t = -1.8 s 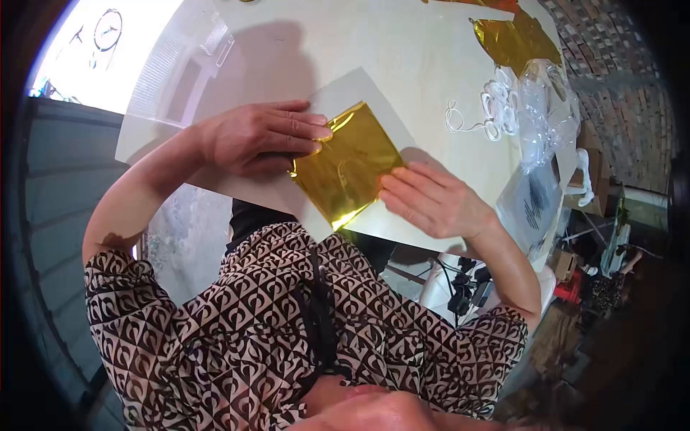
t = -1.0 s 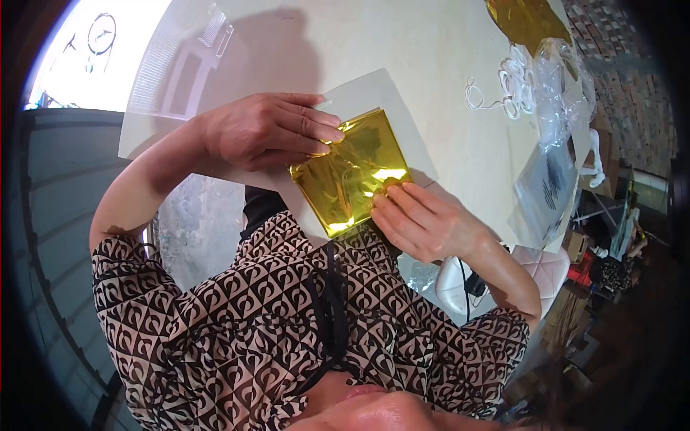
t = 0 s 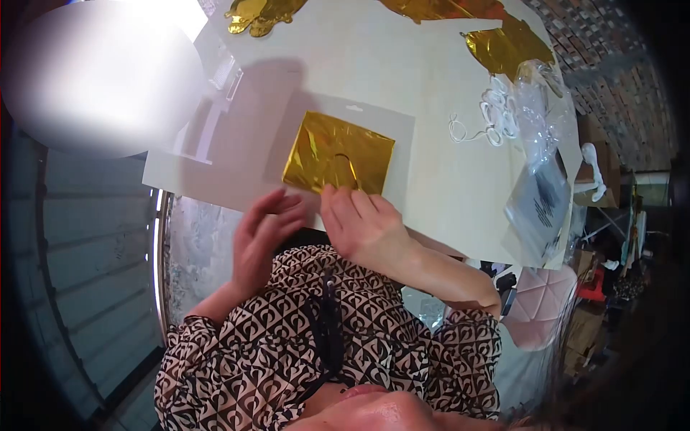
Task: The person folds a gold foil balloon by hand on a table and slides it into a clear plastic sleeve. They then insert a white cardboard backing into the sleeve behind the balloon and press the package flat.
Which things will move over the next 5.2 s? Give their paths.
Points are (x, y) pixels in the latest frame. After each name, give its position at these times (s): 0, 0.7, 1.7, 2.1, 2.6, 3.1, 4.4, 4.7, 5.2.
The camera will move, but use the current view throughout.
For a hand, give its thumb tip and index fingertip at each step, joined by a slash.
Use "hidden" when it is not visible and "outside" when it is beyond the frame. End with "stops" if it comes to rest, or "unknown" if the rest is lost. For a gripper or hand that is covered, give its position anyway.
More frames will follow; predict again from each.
folded gold foil balloon: (339, 156) (325, 158) (263, 130) (261, 149) (259, 146) (245, 129) (244, 135) (258, 147) (271, 153)
white cardboard backing: (343, 152) (337, 155) (280, 126) (270, 141) (269, 142) (255, 128) (253, 133) (269, 145) (284, 151)
clear plastic sleeve: hidden hidden (496, 154) (423, 152) (395, 161) (387, 157) (377, 160) (381, 157) (374, 157)
left hand: (270, 208)/(282, 192) (281, 163)/(295, 159) (215, 140)/(232, 130) (211, 155)/(231, 146) (208, 141)/(228, 135) (200, 118)/(218, 120) (197, 124)/(216, 124) (213, 129)/(231, 129) (239, 129)/(250, 138)
right hand: (341, 212)/(333, 189) (523, 179)/(526, 164) (516, 147)/(518, 134) (440, 132)/(454, 115) (396, 157)/(384, 127) (369, 150)/(348, 134) (367, 162)/(345, 155) (364, 157)/(349, 152) (351, 148)/(343, 145)

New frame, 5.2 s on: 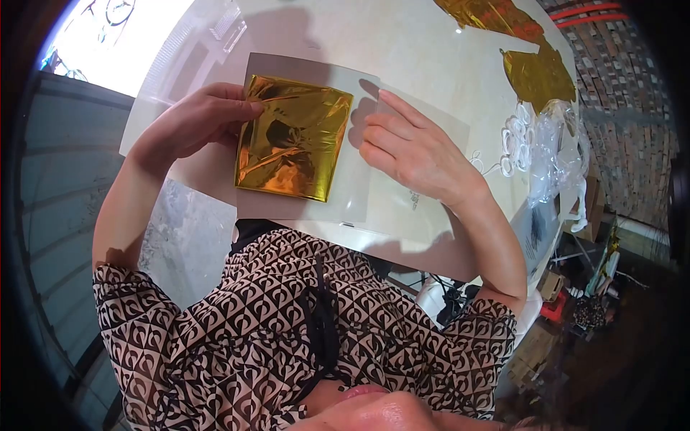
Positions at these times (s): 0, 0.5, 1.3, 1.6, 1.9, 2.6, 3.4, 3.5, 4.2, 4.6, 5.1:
folded gold foil balloon: (292, 137) (290, 131) (316, 138) (329, 140) (335, 145) (354, 160) (375, 130) (377, 135) (368, 147) (374, 145) (366, 150)
white cardboard backing: (307, 138) (306, 133) (329, 141) (341, 144) (347, 148) (367, 161) (379, 125) (381, 130) (374, 141) (380, 140) (369, 144)
clear plastic sleeve: (405, 167) (396, 165) (386, 169) (396, 168) (401, 173) (398, 172) (378, 129) (381, 134) (373, 146) (380, 143) (372, 149)
left hand: (260, 104)/(270, 114) (258, 96)/(268, 106) (294, 102)/(295, 113) (309, 105)/(313, 116) (320, 112)/(321, 121) (342, 129)/(343, 139) (339, 130)/(357, 131) (346, 144)/(366, 140) (304, 212)/(303, 192) (326, 240)/(341, 210) (339, 249)/(355, 226)
right hand: (382, 152)/(377, 147) (379, 135)/(373, 131) (377, 140)/(374, 96) (372, 208)/(399, 100) (369, 209)/(395, 105) (357, 216)/(369, 109) (357, 217)/(368, 176) (371, 208)/(372, 192) (364, 213)/(371, 200) (372, 215)/(371, 198) (385, 220)/(379, 201)

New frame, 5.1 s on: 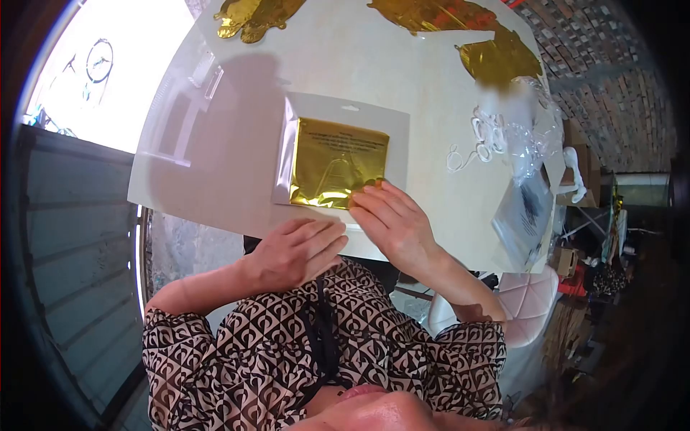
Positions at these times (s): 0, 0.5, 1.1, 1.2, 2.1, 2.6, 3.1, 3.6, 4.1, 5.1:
left hand: (331, 258)/(340, 233) (309, 202)/(314, 189) (304, 203)/(304, 190) (305, 202)/(306, 192) (307, 199)/(307, 188) (303, 203)/(305, 192) (358, 178)/(376, 153) (353, 181)/(379, 154) (356, 178)/(377, 154) (349, 174)/(375, 145)
right hand: (368, 224)/(358, 207) (567, 147)/(568, 142) (521, 117)/(530, 117) (526, 113)/(533, 111) (368, 222)/(358, 215) (397, 205)/(394, 193) (380, 215)/(380, 209) (380, 216)/(384, 209) (379, 217)/(382, 210) (411, 279)/(414, 272)

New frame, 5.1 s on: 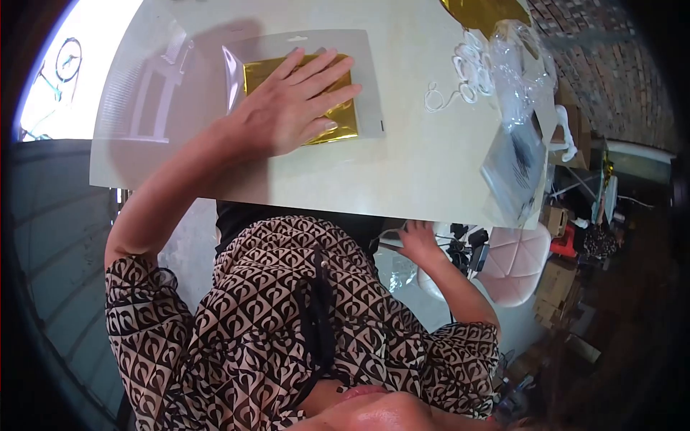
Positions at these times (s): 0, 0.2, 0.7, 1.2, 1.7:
folded gold foil balloon: (301, 100) (301, 100) (301, 100) (307, 138) (315, 140)
white cardboard backing: (302, 93) (302, 93) (302, 93) (310, 129) (317, 132)
clear plastic sleeve: (303, 98) (303, 98) (303, 98) (310, 131) (317, 134)
left hand: (326, 121)/(354, 86) (328, 125)/(355, 89) (256, 210)/(257, 188) (254, 207)/(252, 194) (281, 222)/(289, 193)
right hand: (402, 237)/(405, 229) (400, 258)/(407, 250) (391, 228)/(380, 183) (391, 198)/(391, 190) (383, 171)/(392, 167)

